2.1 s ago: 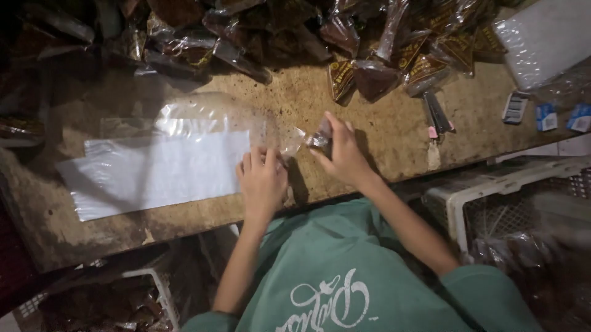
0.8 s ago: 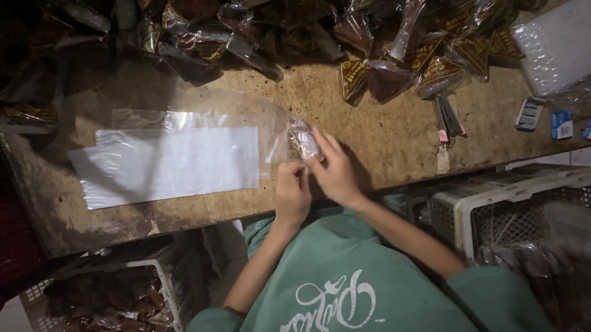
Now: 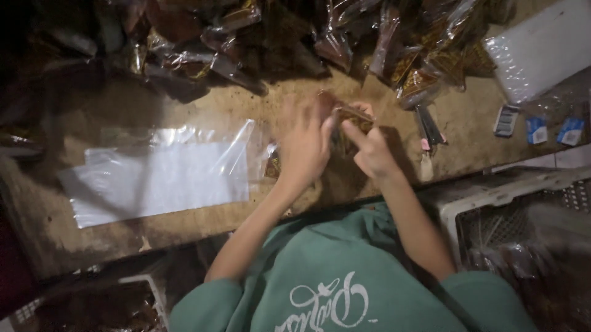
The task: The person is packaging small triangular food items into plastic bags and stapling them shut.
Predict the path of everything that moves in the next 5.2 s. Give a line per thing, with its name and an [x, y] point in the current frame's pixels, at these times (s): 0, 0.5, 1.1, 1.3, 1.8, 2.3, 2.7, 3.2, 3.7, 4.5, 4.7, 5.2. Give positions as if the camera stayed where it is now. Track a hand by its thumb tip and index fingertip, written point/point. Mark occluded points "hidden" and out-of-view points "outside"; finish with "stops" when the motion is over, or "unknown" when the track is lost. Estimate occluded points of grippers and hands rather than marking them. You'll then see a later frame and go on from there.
clear plastic bag: [231, 148] [249, 153] [238, 129] [238, 130] [247, 138] [238, 129] [239, 135] [245, 138] [249, 145] [252, 142] [242, 137] [216, 121]
wrapped brown triangular snack: [273, 163] [262, 156] [232, 139] [226, 134] [233, 140] [229, 134] [230, 138] [222, 138] [218, 145] [218, 141] [212, 139] [189, 118]
wrapped brown triangular snack: [332, 115] [278, 152] [253, 133] [248, 133] [257, 138] [252, 130] [251, 136] [247, 135] [241, 136] [245, 135] [239, 133] [212, 114]
wrapped brown triangular snack: [356, 122] [307, 161] hidden hidden hidden hidden hidden hidden hidden hidden hidden hidden
wrapped brown triangular snack: [335, 48] [335, 48] [335, 48] [335, 48] [335, 48] [304, 119] [286, 171] [277, 152] [282, 157] [265, 154] [258, 152] [226, 143]
wrapped brown triangular snack: hidden hidden hidden hidden hidden [388, 73] [388, 73] [388, 73] [355, 79] [325, 163] [297, 155] [242, 144]
left hand: [332, 121]/[319, 102] [308, 174]/[290, 148] [260, 162]/[264, 150] [257, 149]/[253, 159] [271, 169]/[271, 142] [275, 157]/[273, 128] [269, 174]/[271, 171] [298, 173]/[296, 171] [308, 76]/[325, 65] [302, 163]/[281, 139] [307, 175]/[287, 148] [253, 163]/[247, 162]
right hand: [340, 122]/[347, 107] [300, 174]/[314, 147] [287, 170]/[280, 163] [311, 93]/[305, 66] [363, 57]/[406, 19] [288, 133]/[295, 96] [295, 190]/[276, 164] [293, 165]/[285, 147] [354, 92]/[353, 66] [325, 178]/[321, 154] [297, 173]/[300, 139] [273, 158]/[267, 150]

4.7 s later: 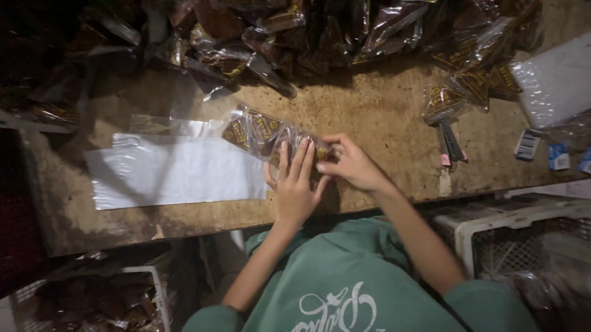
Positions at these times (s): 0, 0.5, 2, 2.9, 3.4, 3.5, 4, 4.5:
clear plastic bag: [266, 134] [241, 116] [257, 121] [277, 131] [287, 149] [299, 156] [344, 183] [348, 180]
wrapped brown triangular snack: [236, 132] [216, 110] [225, 101] [235, 118] [247, 134] [251, 145] hidden hidden
wrapped brown triangular snack: [263, 129] [238, 109] [245, 103] [257, 116] [269, 129] [272, 139] hidden hidden
wrapped brown triangular snack: [279, 149] [248, 138] [254, 136] [276, 137] [287, 155] [289, 160] hidden hidden
wrapped brown triangular snack: [321, 154] [269, 138] [273, 130] [296, 137] [306, 154] [307, 158] hidden hidden
wrapped brown triangular snack: hidden hidden [321, 136] [318, 154] [322, 170] [331, 170] hidden hidden
left hand: [328, 175]/[313, 145] [274, 159]/[270, 157] [303, 151]/[303, 152] [318, 166]/[315, 166] [358, 216]/[348, 184] [352, 210]/[342, 188] [342, 203]/[345, 174] [324, 194]/[322, 189]
right hand: [318, 171]/[323, 140] [295, 155]/[290, 147] [286, 148]/[306, 145] [338, 176]/[333, 156] [349, 168]/[332, 171] [346, 163]/[332, 163] [382, 184]/[400, 154] [389, 175]/[390, 167]

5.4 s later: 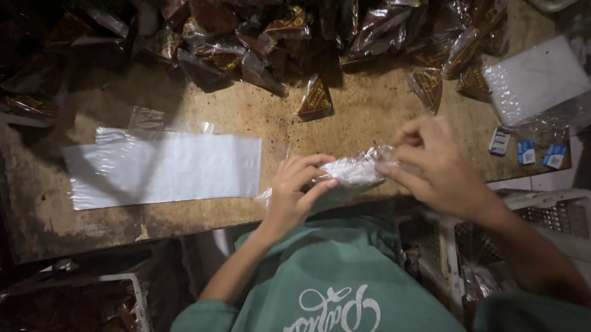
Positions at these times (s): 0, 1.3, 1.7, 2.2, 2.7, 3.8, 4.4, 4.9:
stapler with pink tip: [434, 137] [434, 137] [444, 130] [485, 148] [440, 172] [428, 137] stops
clear plastic bag: [346, 173] [390, 179] [379, 176] [386, 172] [387, 175] [379, 173] [469, 249] [482, 246]
left hand: [335, 182]/[330, 179] [400, 190]/[394, 171] [391, 167]/[382, 167] [387, 168]/[386, 146] [397, 174]/[388, 165] [344, 179]/[365, 155] [278, 174]/[256, 151] [376, 191]/[389, 186]
right hand: [382, 174]/[393, 169] [413, 127]/[391, 150] [451, 124]/[438, 118] [532, 144]/[472, 138] [459, 174]/[429, 162] [374, 183]/[364, 145] [471, 265]/[489, 255] [468, 322]/[421, 280]

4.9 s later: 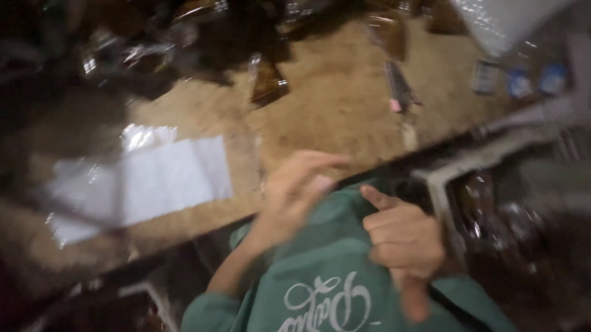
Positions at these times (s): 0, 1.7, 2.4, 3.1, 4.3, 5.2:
clear plastic bag: hidden hidden [149, 179] [172, 179] [187, 168] [193, 168]
wrapped brown triangular snack: [267, 81] [267, 81] [267, 81] [267, 81] [286, 156] [267, 162]
wrapped brown triangular snack: hidden hidden [258, 136] [289, 115] [323, 127] [323, 127]
left hand: [320, 174]/[338, 162] [232, 138]/[218, 129] [249, 174]/[225, 152] [238, 173]/[226, 178] [239, 164]/[234, 167] [222, 181]/[219, 180]

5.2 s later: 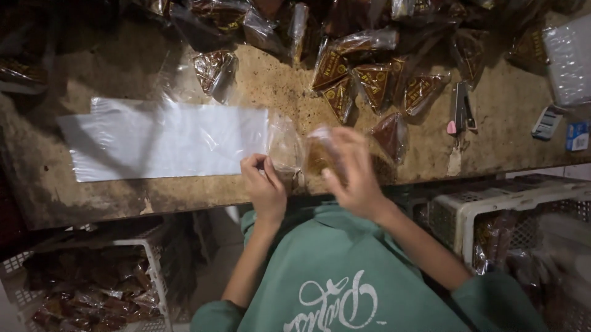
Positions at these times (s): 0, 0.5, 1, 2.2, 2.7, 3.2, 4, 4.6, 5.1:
clear plastic bag: [245, 138] [259, 135] [275, 131] [282, 141] [281, 144] [272, 103] [281, 104] [272, 99] [277, 115]
wrapped brown triangular snack: [323, 155] [305, 159] [300, 148] [288, 141] [286, 144] [260, 112] [264, 115] [260, 108] [262, 113]
wrapped brown triangular snack: [214, 73] [214, 73] [219, 72] [306, 147] [304, 142] [286, 116] [289, 111] [284, 102] [290, 111]
wrapped brown triangular snack: [390, 136] [390, 136] [401, 136] [378, 136] [323, 163] hidden hidden hidden hidden
wrapped brown triangular snack: [339, 98] [339, 98] [339, 98] [339, 98] [339, 98] [345, 94] [338, 106] [334, 115] [321, 164]
wrapped brown triangular snack: [373, 85] [373, 85] [373, 85] [373, 85] [373, 85] [373, 85] [373, 85] [363, 92] [356, 98]
left hand: [268, 160]/[266, 157] [295, 178]/[294, 174] [252, 106]/[234, 84] [326, 174]/[314, 129] [332, 185]/[324, 135] [298, 140]/[289, 120] [304, 142]/[305, 110] [304, 130]/[299, 93] [300, 149]/[298, 149]
right hand: [323, 168]/[327, 138] [313, 175]/[309, 148] [369, 145]/[384, 134] [360, 153]/[381, 127] [320, 172]/[331, 138] [327, 102]/[350, 80] [344, 99]/[365, 93] [317, 126]/[331, 89] [330, 171]/[320, 139]

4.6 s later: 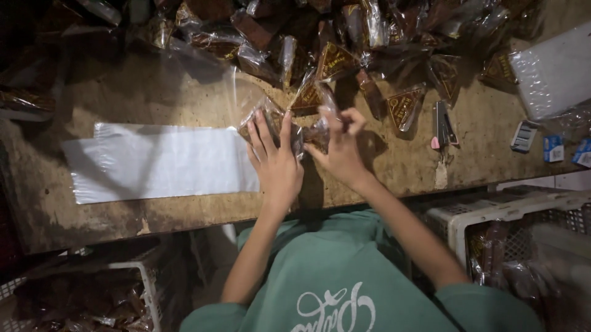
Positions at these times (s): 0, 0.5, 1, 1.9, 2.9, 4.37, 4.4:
clear plastic bag: [263, 120] [268, 135] [274, 137] [263, 148] [262, 137] [256, 118] [256, 117]
wrapped brown triangular snack: [252, 129] [254, 134] [255, 142] [243, 146] [236, 135] [212, 89] [211, 87]
wrapped brown triangular snack: [274, 123] [280, 131] [280, 133] [264, 140] [264, 133] [238, 90] [238, 89]
wrapped brown triangular snack: [319, 134] [310, 179] [312, 149] hidden [281, 159] [247, 125] [246, 124]
wrapped brown triangular snack: [346, 112] [341, 117] [341, 117] [339, 128] [321, 165] [271, 122] [271, 121]
wrapped brown triangular snack: [405, 107] [405, 107] [405, 107] [405, 107] [405, 107] [342, 154] [332, 167]
left hand: [294, 148]/[287, 115] [290, 166]/[289, 166] [305, 166]/[302, 166] [312, 113]/[313, 92] [324, 183]/[319, 155] [286, 171]/[283, 170] [287, 170]/[285, 169]
right hand: [306, 144]/[318, 109] [321, 186]/[309, 156] [316, 153]/[316, 139] [334, 149]/[337, 133] [323, 184]/[326, 146] [346, 175]/[341, 143] [340, 184]/[330, 152]

